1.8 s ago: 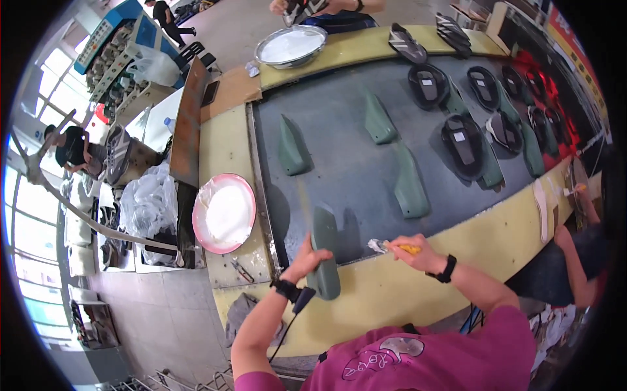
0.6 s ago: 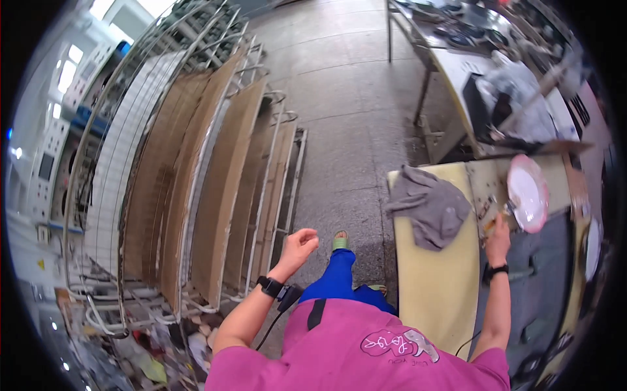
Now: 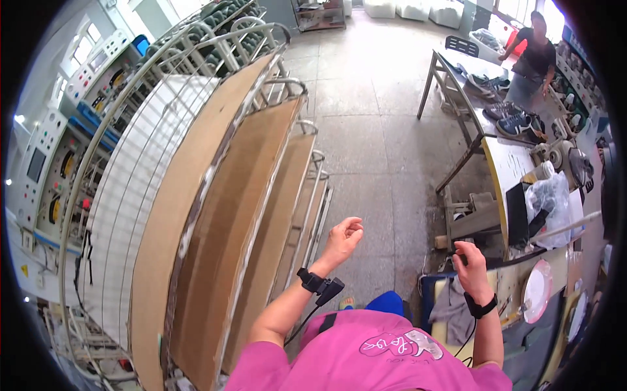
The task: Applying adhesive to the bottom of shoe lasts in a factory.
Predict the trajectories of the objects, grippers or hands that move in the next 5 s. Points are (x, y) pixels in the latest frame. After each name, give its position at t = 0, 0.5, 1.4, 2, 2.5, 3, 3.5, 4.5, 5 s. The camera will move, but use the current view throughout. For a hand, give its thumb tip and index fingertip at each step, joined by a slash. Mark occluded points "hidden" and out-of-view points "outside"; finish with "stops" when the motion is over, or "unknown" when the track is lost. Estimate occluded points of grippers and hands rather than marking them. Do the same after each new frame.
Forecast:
empty wire cart with cardboard shelves: (201, 225) (192, 207) (198, 210) (225, 173) (257, 146) (282, 122) (305, 83) (328, 109) (340, 162)
left hand: (360, 232)/(361, 222) (314, 118)/(299, 111) (275, 99)/(273, 101) (281, 69)/(291, 71) (294, 56)/(302, 58) (279, 42)/(285, 49) (277, 33)/(282, 37) (320, 63)/(320, 66) (301, 48)/(301, 52)
right hand: (459, 257)/(460, 244) (382, 110)/(380, 108) (229, 98)/(220, 99) (251, 69)/(238, 68) (257, 56)/(247, 55) (258, 48)/(248, 53) (252, 64)/(242, 70) (235, 81)/(236, 84) (258, 101)/(258, 106)

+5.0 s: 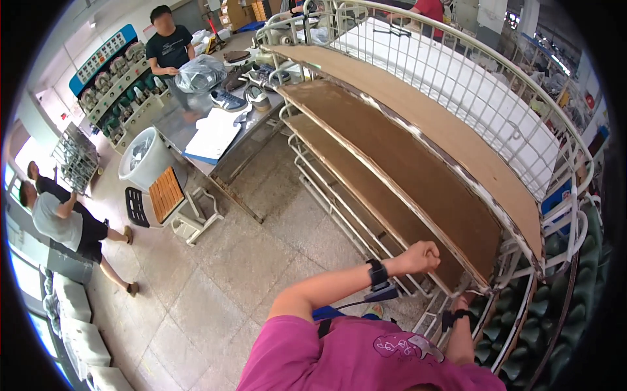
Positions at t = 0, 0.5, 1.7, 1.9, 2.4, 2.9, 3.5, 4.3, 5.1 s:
empty wire cart with cardboard shelves: (421, 156) (398, 138) (314, 187) (289, 207) (226, 257) (249, 264) (202, 300) (156, 346) (163, 367)
left hand: (439, 256)/(438, 254) (256, 258)/(262, 257) (179, 205)/(185, 202) (175, 184)/(181, 180) (199, 148)/(203, 132) (192, 150)/(199, 148) (148, 189)/(151, 191) (105, 291)/(104, 289) (112, 270)/(117, 273)
right hand: (468, 292)/(468, 288) (331, 200)/(332, 194) (214, 152)/(217, 159) (178, 177)/(188, 177) (165, 256)/(175, 260) (145, 301)/(155, 304) (139, 350)/(148, 352) outside (107, 334)/(115, 339)

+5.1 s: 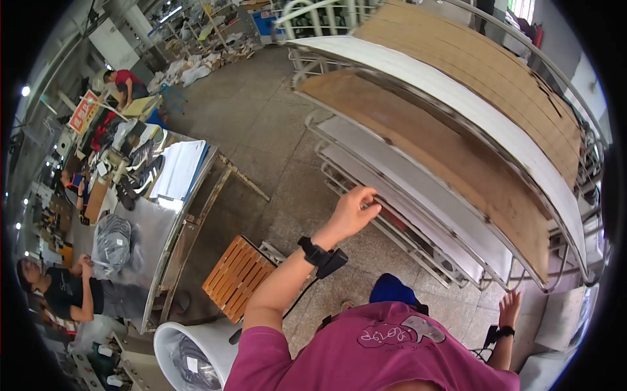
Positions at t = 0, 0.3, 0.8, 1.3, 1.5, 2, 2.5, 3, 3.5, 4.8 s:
wire cart loaded with green shoe lasts: (328, 20) (328, 20) (328, 20) (328, 20) (328, 20) (328, 20) (327, 12) (320, 16) (312, 14) (298, 10)
left hand: (380, 207)/(376, 192) (347, 151)/(342, 138) (362, 92)/(365, 86) (324, 49)/(327, 45) (313, 45)/(316, 42) (259, 49)/(260, 48) (241, 42)/(242, 41) (234, 35)/(236, 34) (227, 35)/(230, 34) (278, 5)/(279, 4)
right hand: (518, 295)/(513, 289) (459, 289)/(452, 290) (394, 249)/(389, 252) (355, 163)/(355, 169) (361, 113)/(363, 118) (299, 36)/(301, 37) (274, 12)/(282, 9) (285, 4)/(286, 7) (281, 4)/(285, 7) (255, 8)/(253, 13)

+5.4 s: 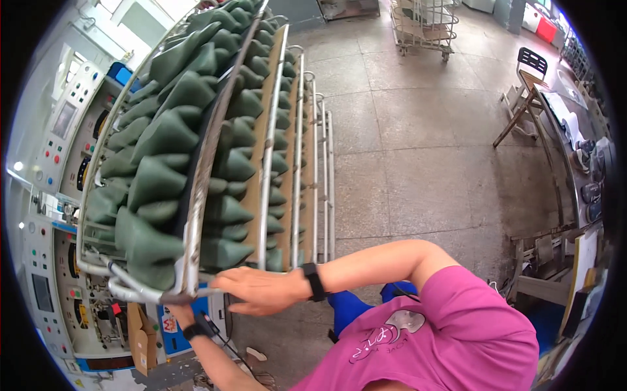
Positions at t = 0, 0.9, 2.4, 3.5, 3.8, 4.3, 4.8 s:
wire cart loaded with green shoe lasts: (211, 161) (214, 118) (207, 123) (196, 136) (212, 133) (263, 122) (318, 198)
left hand: (162, 298)/(161, 291) (284, 311)/(281, 322) (250, 46)/(252, 46) (259, 41)/(261, 43) (284, 34)/(285, 36) (354, 53)/(365, 51) (372, 66)/(376, 71)
right hand: (230, 313)/(216, 294) (342, 53)/(341, 58) (160, 101)/(159, 104) (164, 101)/(165, 100) (180, 88)/(182, 88) (236, 66)/(237, 67) (384, 62)/(384, 69)

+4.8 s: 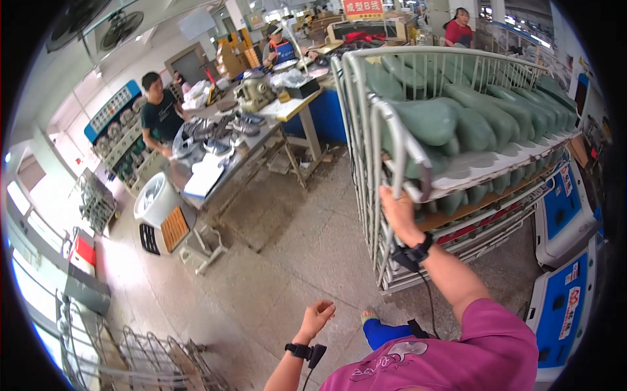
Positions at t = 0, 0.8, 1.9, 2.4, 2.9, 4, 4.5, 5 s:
wire cart loaded with green shoe lasts: (456, 152) (411, 124) (419, 104) (412, 106) (318, 73) stops
green shoe last: hidden hidden hidden hidden hidden (356, 45) (372, 48) (359, 68)
left hand: (334, 307)/(333, 306) (288, 231)/(290, 230) (461, 121)/(461, 131) (452, 154)/(448, 159) (478, 143)/(474, 144) (435, 48)/(431, 44) (386, 34)/(380, 30) (361, 51)/(348, 47)
right hand: (380, 189)/(379, 196) (281, 116)/(287, 112) (511, 222)/(508, 223) (492, 143)/(490, 147) (467, 110)/(466, 114) (373, 35)/(370, 49) (367, 37)/(369, 42) (359, 57)/(359, 62)

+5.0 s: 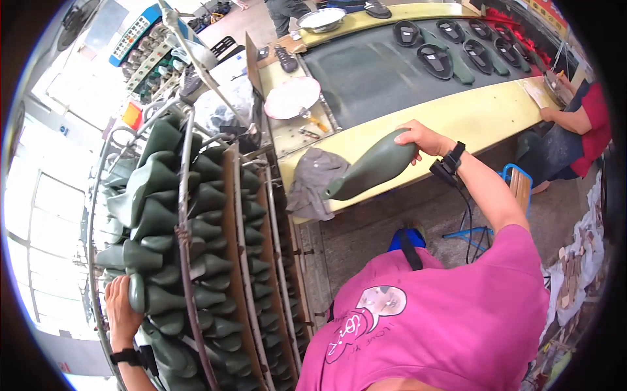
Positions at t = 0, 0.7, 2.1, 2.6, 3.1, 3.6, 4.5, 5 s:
yellow-handled glue brush: (315, 121) (315, 121) (461, 75) (454, 81) (442, 78) (441, 79) (430, 62) (450, 80)
green shoe last: (374, 166) (390, 144) (390, 144) (390, 144) (390, 144) (390, 144) (407, 100) (416, 89)
green shoe last: (137, 291) (264, 290) (419, 84) (402, 74) (385, 53) stops
left hand: (133, 306)/(124, 279) (207, 305)/(225, 287) (411, 81)/(408, 83) (409, 89)/(392, 78) (399, 75)/(389, 61) (397, 118)/(384, 107) (404, 110)/(398, 104) (414, 87)/(406, 90)
right hand: (397, 139)/(394, 146) (360, 110)/(351, 110) (458, 83)/(457, 83) (454, 90)/(453, 88) (444, 86)/(442, 84) (441, 88)/(439, 86) (428, 71)/(426, 69) (449, 88)/(448, 88)

